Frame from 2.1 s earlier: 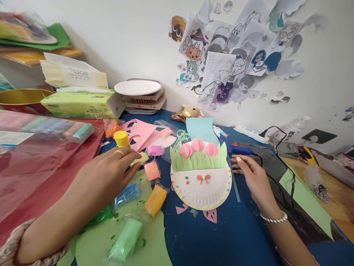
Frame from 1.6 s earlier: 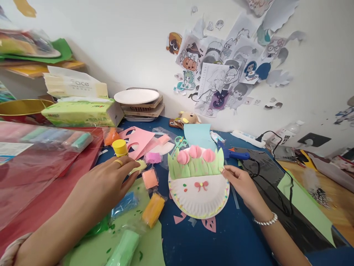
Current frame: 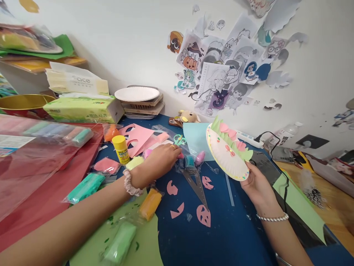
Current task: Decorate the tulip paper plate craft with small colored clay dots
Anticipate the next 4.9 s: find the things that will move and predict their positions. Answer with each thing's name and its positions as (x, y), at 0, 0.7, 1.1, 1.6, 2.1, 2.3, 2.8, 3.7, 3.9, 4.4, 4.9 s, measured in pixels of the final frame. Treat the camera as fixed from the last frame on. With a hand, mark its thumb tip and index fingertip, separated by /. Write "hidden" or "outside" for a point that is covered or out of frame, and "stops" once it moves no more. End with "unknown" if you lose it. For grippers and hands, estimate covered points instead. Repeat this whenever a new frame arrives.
tulip paper plate craft: (228, 151) (225, 153) (201, 174) (193, 179) stops
red clay packet: (180, 155) (167, 162) (154, 165) (153, 167) (154, 169) (152, 166) (149, 161) (151, 170) (153, 171) (158, 183) (158, 187)
left hand: (178, 155)/(182, 154) (164, 161)/(168, 161) (147, 162)/(152, 157) (147, 164)/(153, 157) (150, 166)/(157, 160) (147, 165)/(154, 157) (142, 161)/(150, 153) (150, 168)/(152, 164) (151, 173)/(150, 171) (156, 189)/(162, 174) (160, 192)/(165, 181)
right hand: (244, 160)/(240, 156) (241, 161)/(238, 157) (225, 166)/(225, 170) (218, 168)/(216, 173) (217, 168)/(217, 174) (217, 168)/(216, 173) (215, 169)/(216, 176) (218, 169)/(215, 169) (223, 167)/(223, 164) (169, 187)/(162, 176) (173, 183)/(165, 185)

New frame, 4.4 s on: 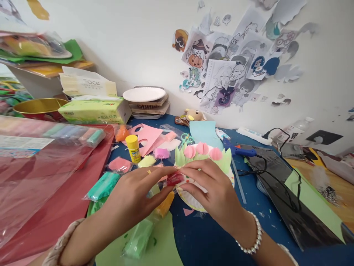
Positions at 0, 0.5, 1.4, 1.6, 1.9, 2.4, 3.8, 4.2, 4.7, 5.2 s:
red clay packet: (175, 179) (175, 182) (174, 187) (175, 187) (174, 187) (173, 189) (176, 194) (179, 188) (183, 180) (186, 173)
left hand: (171, 185)/(176, 171) (174, 189)/(179, 178) (173, 186)/(178, 187) (172, 184)/(177, 188) (171, 184)/(178, 189) (172, 188)/(179, 184) (171, 192)/(176, 199) (171, 194)/(176, 203) (173, 186)/(178, 196) (182, 181)/(178, 177)
right hand: (184, 183)/(177, 172) (187, 179)/(180, 181) (180, 186)/(178, 190) (177, 187)/(176, 182) (181, 189)/(180, 196) (181, 188)/(182, 196) (177, 201)/(179, 204) (181, 203)/(182, 216) (183, 189)/(192, 202) (203, 164)/(196, 164)

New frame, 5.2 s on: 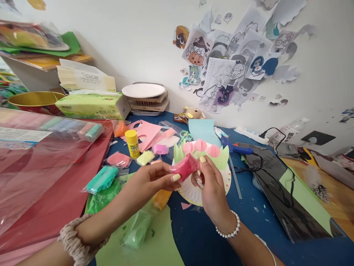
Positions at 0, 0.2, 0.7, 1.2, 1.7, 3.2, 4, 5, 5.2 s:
red clay packet: (184, 168) (181, 167) (180, 180) hidden hidden (161, 153) (160, 149) (174, 181) (175, 181)
left hand: (180, 175)/(176, 172) (179, 174)/(167, 181) (172, 175)/(174, 182) (165, 181)/(168, 190) (171, 178)/(163, 184) (151, 148)/(155, 147) (150, 147)/(152, 148) (173, 185)/(181, 179) (173, 183)/(180, 180)
right hand: (201, 160)/(194, 160) (199, 161)/(195, 160) (184, 172)/(180, 176) (177, 184)/(180, 190) (179, 175)/(182, 189) (180, 176)/(176, 171) (191, 192)/(182, 192) (189, 187)/(179, 185) (189, 187)/(178, 185)

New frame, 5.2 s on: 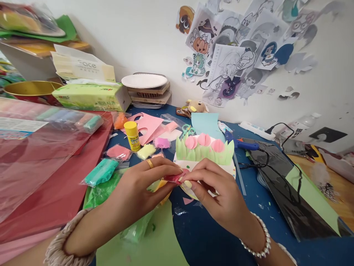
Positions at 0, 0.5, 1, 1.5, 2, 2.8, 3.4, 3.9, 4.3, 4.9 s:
red clay packet: (176, 177) (173, 178) (171, 168) (172, 161) (169, 164) (161, 160) (163, 159) stops
tiny bit of red clay: hidden hidden (187, 201) (200, 162) (198, 163) (194, 172) (191, 180) (183, 179) (183, 182) (185, 187)
left hand: (175, 178)/(182, 175) (174, 179)/(183, 177) (173, 173)/(177, 169) (169, 166)/(171, 157) (167, 164)/(168, 157) (159, 158)/(158, 149) (177, 170)/(181, 178) (186, 187)/(192, 189) (186, 187)/(184, 194) (185, 187)/(186, 193)
right hand: (191, 183)/(180, 181) (182, 193)/(180, 185) (181, 201)/(188, 200) (201, 166)/(201, 166) (200, 166)/(200, 165) (199, 168)/(197, 168) (192, 182)/(191, 183) (184, 187)/(186, 179) (182, 190)/(185, 185) (184, 190)/(185, 190)

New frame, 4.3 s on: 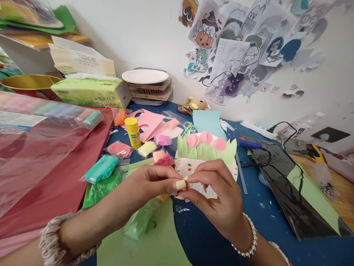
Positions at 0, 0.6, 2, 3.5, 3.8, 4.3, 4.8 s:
tiny bit of red clay: (185, 180) (187, 185) (180, 190) (198, 157) (207, 162) (197, 160) hidden
left hand: (188, 185)/(186, 192) (187, 185)/(188, 191) (185, 180)/(177, 195) (180, 172)/(181, 172) (178, 174)/(173, 175) (176, 164)/(170, 178) (180, 175)/(179, 172)
right hand: (184, 188)/(188, 183) (186, 188)/(188, 188) (182, 188)/(184, 193) (201, 164)/(200, 159) (200, 164)/(206, 164) (201, 163)/(198, 160) (204, 165)/(203, 165)

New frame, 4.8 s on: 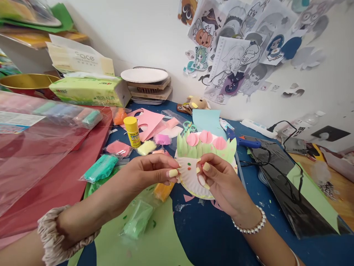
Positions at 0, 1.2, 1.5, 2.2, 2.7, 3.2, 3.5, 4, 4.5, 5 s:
left hand: (179, 174)/(178, 172) (178, 169)/(174, 179) (177, 167)/(176, 174) (177, 169)/(171, 176) (178, 173)/(177, 175) (177, 164)/(165, 185) (179, 177)/(182, 180) (179, 174)/(178, 182) (179, 177)/(175, 183) (178, 171)/(175, 183)
right hand: (203, 164)/(202, 165) (202, 169)/(204, 167) (208, 166)/(209, 168) (208, 164)/(206, 164) (207, 166)/(205, 164) (216, 153)/(208, 170) (215, 155)/(207, 168) (214, 157)/(208, 168) (212, 159)/(208, 163) (214, 156)/(207, 167)

